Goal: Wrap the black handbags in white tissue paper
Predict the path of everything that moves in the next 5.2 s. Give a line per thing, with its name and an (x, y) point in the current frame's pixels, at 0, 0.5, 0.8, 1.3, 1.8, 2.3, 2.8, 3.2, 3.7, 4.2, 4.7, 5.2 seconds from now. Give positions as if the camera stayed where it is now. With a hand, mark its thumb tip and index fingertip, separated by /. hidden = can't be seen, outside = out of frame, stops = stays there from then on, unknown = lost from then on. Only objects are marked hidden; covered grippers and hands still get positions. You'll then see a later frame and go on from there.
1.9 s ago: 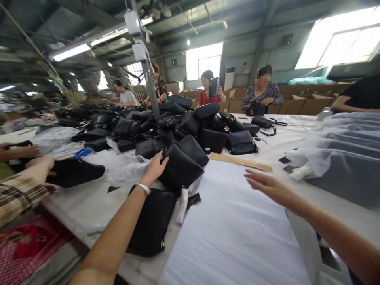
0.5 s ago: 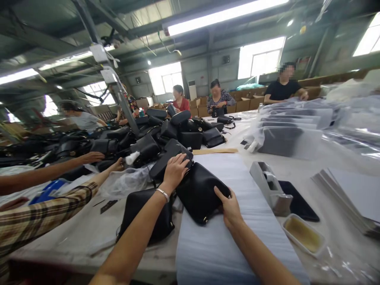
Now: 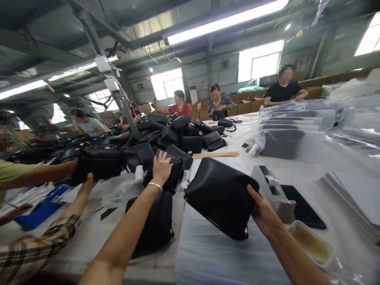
black leather handbag: (222, 196) (238, 201) (227, 197) (225, 207) (225, 204) stops
white tissue paper sheet: (226, 241) (226, 241) (226, 241) (226, 241) (226, 241) (226, 241) (226, 241) (226, 241) (217, 175) (214, 172) (219, 171) (225, 195)
left hand: (179, 163)/(176, 158) (199, 203)/(210, 207) (196, 209)/(201, 198) unknown
right hand: (246, 187)/(244, 183) (257, 183)/(252, 184) (243, 179)/(245, 175) (245, 194)/(246, 183) (293, 245)/(295, 228) (243, 174)/(242, 175) (224, 167)/(225, 165) (224, 166)/(227, 161) (226, 165)/(225, 166) (227, 166)/(223, 158) (238, 184)/(231, 184) (249, 210)/(238, 207)

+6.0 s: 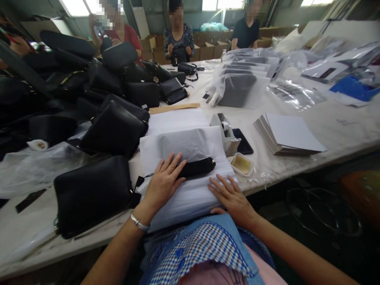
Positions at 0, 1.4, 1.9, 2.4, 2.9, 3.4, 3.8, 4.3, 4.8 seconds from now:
white tissue paper sheet: (185, 170) (186, 179) (185, 180) (185, 155) (185, 154) (183, 160) (183, 160) (180, 156) (177, 155)
left hand: (183, 177)/(187, 161) (182, 176)/(186, 161) (185, 175)/(186, 160) (181, 175)/(180, 173) (180, 172)/(179, 174) (164, 160)/(170, 147) (164, 193)/(161, 174) (145, 165)/(149, 164) (137, 158)/(128, 147)
right hand: (212, 210)/(208, 187) (208, 210)/(205, 186) (212, 195)/(208, 196) (197, 158)/(195, 158) (197, 169)/(184, 170) (181, 153)/(179, 153) (184, 151)/(180, 152) (184, 147)/(180, 145) (186, 145)/(181, 145)

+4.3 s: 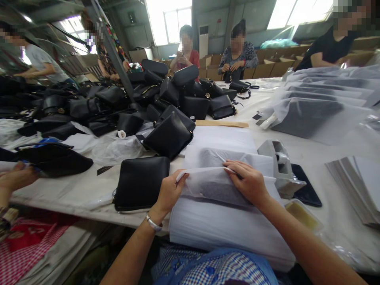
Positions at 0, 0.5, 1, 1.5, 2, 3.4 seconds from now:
left hand: (187, 175)/(189, 174) (183, 167)/(179, 155) (215, 165)/(215, 166) (214, 160)/(214, 160) (222, 176)/(231, 170) (223, 176)/(231, 169)
right hand: (228, 171)/(223, 167) (230, 168)/(225, 166) (233, 167)/(233, 166) (237, 163)/(236, 162) (274, 160)/(273, 157) (325, 202)/(316, 200)

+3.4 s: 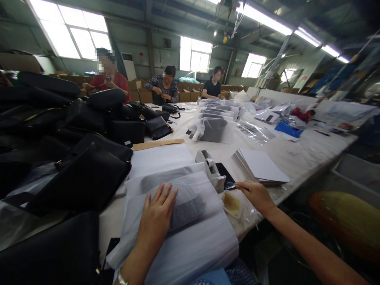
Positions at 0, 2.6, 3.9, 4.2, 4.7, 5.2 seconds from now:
piece of clear tape: hidden hidden hidden (219, 169) (222, 185) (219, 181)
left hand: (171, 200)/(177, 189) (169, 202)/(177, 190) (171, 200)/(177, 189) (170, 200)/(177, 190) (171, 200)/(177, 189) (159, 195)/(166, 182)
right hand: (237, 185)/(234, 185) (207, 202)/(206, 223) (218, 169)/(216, 172) (221, 169)/(220, 169) (224, 185)/(223, 187) (229, 182)/(221, 183)

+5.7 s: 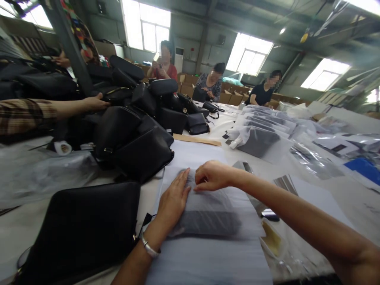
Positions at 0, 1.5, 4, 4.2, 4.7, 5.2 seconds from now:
black leather handbag: (205, 206) (201, 187) (269, 152) stops
black leather handbag: (144, 154) (144, 154) (156, 157) (161, 159) (208, 166) (209, 192)
white tissue paper sheet: (205, 206) (203, 187) (267, 151) stops
left hand: (188, 187)/(188, 171) (190, 172)/(187, 161) (142, 151)/(128, 145) (125, 153)/(123, 146) (169, 165)/(195, 179) (177, 214)/(184, 192)
right hand: (197, 192)/(200, 189) (230, 206)/(219, 185) (162, 153)/(164, 147) (171, 152)/(173, 151) (227, 158)/(217, 163) (228, 179)/(218, 184)

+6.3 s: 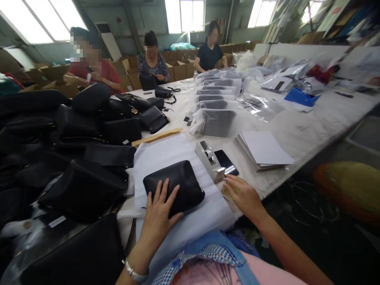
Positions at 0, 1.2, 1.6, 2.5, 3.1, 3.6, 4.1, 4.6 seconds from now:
white tissue paper sheet: (178, 194) (178, 194) (162, 157) (160, 158) (164, 173) (168, 180) (175, 207) (176, 218)
left hand: (179, 210)/(180, 186) (175, 206)/(175, 184) (175, 193)/(177, 185) (152, 172)/(154, 174) (149, 184)/(158, 176) (170, 197)/(169, 181) (175, 207)/(175, 190) (175, 207)/(175, 190)
right hand: (226, 185)/(222, 180) (168, 150)/(168, 142) (170, 145)/(168, 147) (180, 171)/(174, 169) (178, 178)/(173, 180) (185, 185)/(176, 186) (211, 239)/(201, 222) (205, 241)/(199, 220)

